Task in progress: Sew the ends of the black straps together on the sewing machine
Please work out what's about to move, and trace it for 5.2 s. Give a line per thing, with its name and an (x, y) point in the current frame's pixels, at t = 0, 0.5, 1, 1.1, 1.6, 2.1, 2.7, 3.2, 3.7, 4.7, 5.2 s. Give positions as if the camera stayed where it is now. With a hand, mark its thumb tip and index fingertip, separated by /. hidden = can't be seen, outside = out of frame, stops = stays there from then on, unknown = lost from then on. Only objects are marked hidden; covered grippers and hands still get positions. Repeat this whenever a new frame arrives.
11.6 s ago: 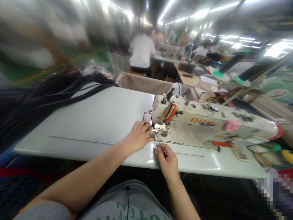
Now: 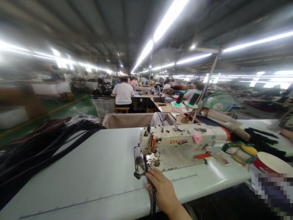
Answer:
black strap: (154, 202) (154, 201) (154, 200) (153, 198) (151, 193) (149, 194) (146, 196) (146, 194) (147, 193) (152, 192) (152, 185)
right hand: (149, 183)/(145, 174) (149, 184)/(145, 175) (150, 182)/(145, 177) (151, 182)/(145, 178) (165, 185)/(156, 177) (241, 219)/(240, 217) outside outside outside (228, 214)/(225, 217) unknown

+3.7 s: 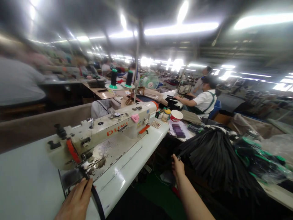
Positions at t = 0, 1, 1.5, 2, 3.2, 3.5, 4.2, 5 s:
black strap: (97, 199) (102, 194) (99, 189) (79, 169) (61, 142) (61, 141) (66, 142) (60, 146)
black strap: (184, 151) (175, 154) hidden hidden (114, 178) (108, 185) (96, 188) (92, 185)
small metal thread snips: (179, 158) hidden hidden hidden hidden hidden (102, 186) (100, 182)
left hand: (79, 203)/(92, 181) (76, 199)/(94, 177) (81, 194)/(94, 175) (83, 191)/(93, 177) (79, 182)/(84, 171) (72, 173)/(76, 165) (76, 158)/(76, 150) (73, 153)/(71, 153)
right hand: (172, 154)/(171, 158) (162, 158)/(161, 160) unknown

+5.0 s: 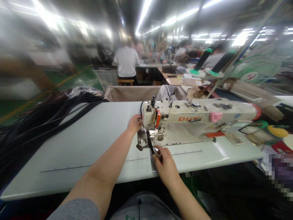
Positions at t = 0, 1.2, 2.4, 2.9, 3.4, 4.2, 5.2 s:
black strap: (141, 111) (111, 143) (74, 126) outside hidden hidden hidden
black strap: (152, 150) (150, 146) (148, 136) (147, 134) (147, 136) (152, 155) (146, 131)
small metal thread snips: (158, 153) (131, 147) (152, 155) (152, 154) (152, 154) (156, 157) (161, 156)
left hand: (145, 120)/(144, 120) (120, 147)/(117, 148) (40, 151)/(45, 146) outside outside (147, 148)/(150, 142) (148, 149)/(150, 142)
right hand: (156, 154)/(154, 146) (129, 141)/(127, 149) (153, 152)/(151, 143) (151, 152)/(151, 143) (151, 152)/(151, 143) (153, 153)/(152, 146) (154, 152)/(155, 154)

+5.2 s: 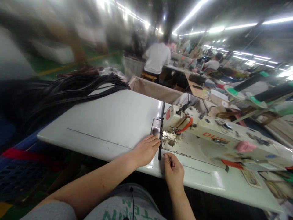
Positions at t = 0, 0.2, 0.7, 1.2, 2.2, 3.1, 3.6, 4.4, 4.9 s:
black strap: (161, 131) (161, 126) (163, 116) (165, 111) (165, 108) (156, 111) (151, 113) (135, 130) (127, 131)
small metal thread snips: (171, 161) (169, 161) (170, 162) (169, 161) (169, 162) (169, 164) (169, 163) (175, 166) outside
left hand: (158, 149)/(161, 143) (155, 149)/(161, 144) (158, 145)/(160, 139) (157, 140)/(161, 136) (159, 128)/(161, 128) (156, 131)/(158, 132) (155, 134)/(157, 134) (156, 150)/(158, 147) (154, 149)/(156, 147)
right hand: (165, 154)/(163, 156) (165, 155)/(163, 156) (165, 155)/(162, 156) (166, 157)/(163, 158) (167, 158)/(164, 159) (166, 159)/(164, 160) (167, 159)/(164, 161) (170, 160)/(167, 163) (231, 210)/(213, 202)

